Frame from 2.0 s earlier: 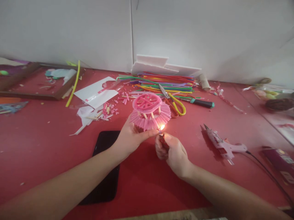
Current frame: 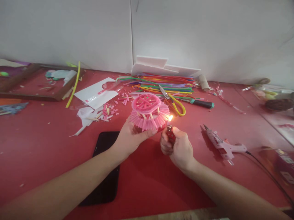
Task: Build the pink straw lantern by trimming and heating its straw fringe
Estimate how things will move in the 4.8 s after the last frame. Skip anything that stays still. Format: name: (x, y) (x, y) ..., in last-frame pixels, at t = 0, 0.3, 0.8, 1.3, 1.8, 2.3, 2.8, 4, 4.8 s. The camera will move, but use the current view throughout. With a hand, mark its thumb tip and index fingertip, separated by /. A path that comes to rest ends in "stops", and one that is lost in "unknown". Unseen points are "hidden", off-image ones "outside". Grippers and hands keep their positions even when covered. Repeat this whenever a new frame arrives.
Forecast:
pink straw lantern: (148, 112) (148, 112) (148, 112) (149, 111) (149, 112) (152, 113) (158, 114) (160, 112) (151, 117)
red lighter: (171, 135) (170, 136) (166, 139) (164, 141) (160, 143) (185, 129) (183, 129) (184, 128) (176, 130)
left hand: (160, 129)/(152, 116) (158, 129)/(151, 117) (159, 128)/(151, 116) (160, 129)/(151, 117) (160, 130)/(152, 117) (157, 131)/(153, 119) (156, 134)/(149, 114) (147, 125)/(150, 111) (139, 110)/(148, 114)
right hand: (169, 127)/(167, 141) (167, 129)/(166, 142) (164, 132)/(164, 146) (161, 134)/(161, 149) (161, 136)/(162, 154) (168, 126)/(167, 122) (168, 128)/(169, 133) (170, 125)/(170, 129) (165, 129)/(165, 129)

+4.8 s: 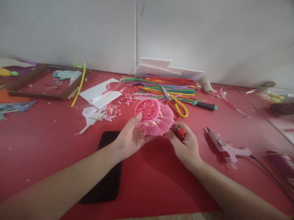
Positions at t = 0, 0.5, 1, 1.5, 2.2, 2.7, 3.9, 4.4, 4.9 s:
red lighter: (179, 131) (174, 139) (170, 139) (168, 139) (170, 138) (171, 138) (173, 136) (174, 137) (176, 138)
left hand: (142, 110)/(151, 115) (143, 111)/(149, 112) (143, 110)/(149, 112) (143, 110)/(151, 112) (138, 108)/(150, 112) (138, 109)/(150, 112) (144, 112)/(149, 113) (141, 112)/(148, 113) (140, 110)/(146, 112)
right hand: (167, 130)/(168, 130) (171, 131)/(171, 145) (167, 134)/(169, 146) (165, 135)/(168, 148) (167, 133)/(169, 144) (169, 133)/(170, 145) (172, 130)/(171, 144) (175, 131)/(171, 144) (176, 132)/(171, 145)

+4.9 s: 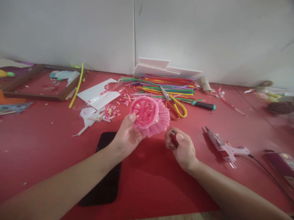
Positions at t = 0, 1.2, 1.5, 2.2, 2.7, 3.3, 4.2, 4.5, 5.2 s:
pink straw lantern: (150, 116) (150, 117) (150, 117) (150, 117) (150, 118) (152, 121) (166, 110) (164, 111) (149, 102)
red lighter: (175, 138) (169, 140) (168, 141) (168, 140) (170, 137) (182, 129) (185, 126) (184, 126) (181, 123)
left hand: (138, 110)/(145, 112) (136, 107)/(146, 112) (135, 108)/(146, 111) (135, 108)/(146, 111) (134, 108)/(144, 114) (135, 109)/(147, 111) (150, 118)/(146, 115) (152, 124)/(147, 120) (147, 119)/(139, 117)
right hand: (174, 133)/(170, 145) (166, 137)/(166, 147) (165, 138)/(167, 148) (166, 136)/(166, 146) (167, 133)/(169, 145) (167, 126)/(166, 123) (170, 123)/(177, 132) (169, 125)/(178, 133) (168, 119)/(169, 126)

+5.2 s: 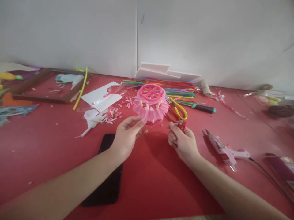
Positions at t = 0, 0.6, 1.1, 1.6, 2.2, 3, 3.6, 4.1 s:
pink straw lantern: (151, 105) (158, 111) (158, 109) (161, 108) (152, 110) (155, 118) (152, 111) hidden
red lighter: (182, 126) (183, 130) (183, 133) (186, 130) (179, 142) (185, 132) (182, 136) (179, 139)
left hand: (149, 121)/(141, 119) (150, 122)/(144, 120) (158, 127)/(149, 114) (157, 127)/(150, 116) (162, 134)/(151, 120) (156, 135)/(157, 129) (142, 116)/(144, 118) unknown
right hand: (169, 122)/(170, 129) (168, 126)/(167, 121) (166, 129)/(163, 122) (171, 124)/(169, 119) (161, 144)/(161, 125) (172, 128)/(168, 126) (165, 131)/(164, 123) (160, 138)/(161, 126)

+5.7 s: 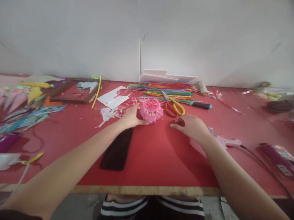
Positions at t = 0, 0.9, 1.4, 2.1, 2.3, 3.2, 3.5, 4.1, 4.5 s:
red lighter: (180, 122) (186, 122) stops
right hand: (172, 124)/(179, 124) (160, 122)/(158, 110) (161, 123)/(156, 114) (160, 124)/(156, 114) (161, 124)/(157, 113) (162, 125)/(158, 122) (165, 123)/(160, 122) (164, 125)/(159, 123) (167, 126)/(159, 126)

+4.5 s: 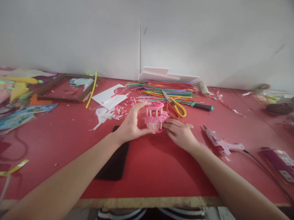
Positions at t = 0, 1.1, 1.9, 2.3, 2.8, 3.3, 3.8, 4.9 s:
pink straw lantern: (155, 117) (152, 122) (152, 124) (152, 124) (152, 119) (154, 117) stops
red lighter: (190, 126) (197, 115) hidden hidden (199, 115) stops
long pink straw: hidden hidden hidden hidden (166, 62) (166, 121) (178, 116) (175, 119)
left hand: (154, 137)/(148, 103) (149, 133)/(144, 106) (147, 135)/(147, 109) (148, 134)/(148, 109) (147, 130)/(146, 107) (145, 122)/(144, 122) (151, 127)/(151, 122) unknown
right hand: (169, 128)/(159, 129) (200, 115)/(198, 114) unknown

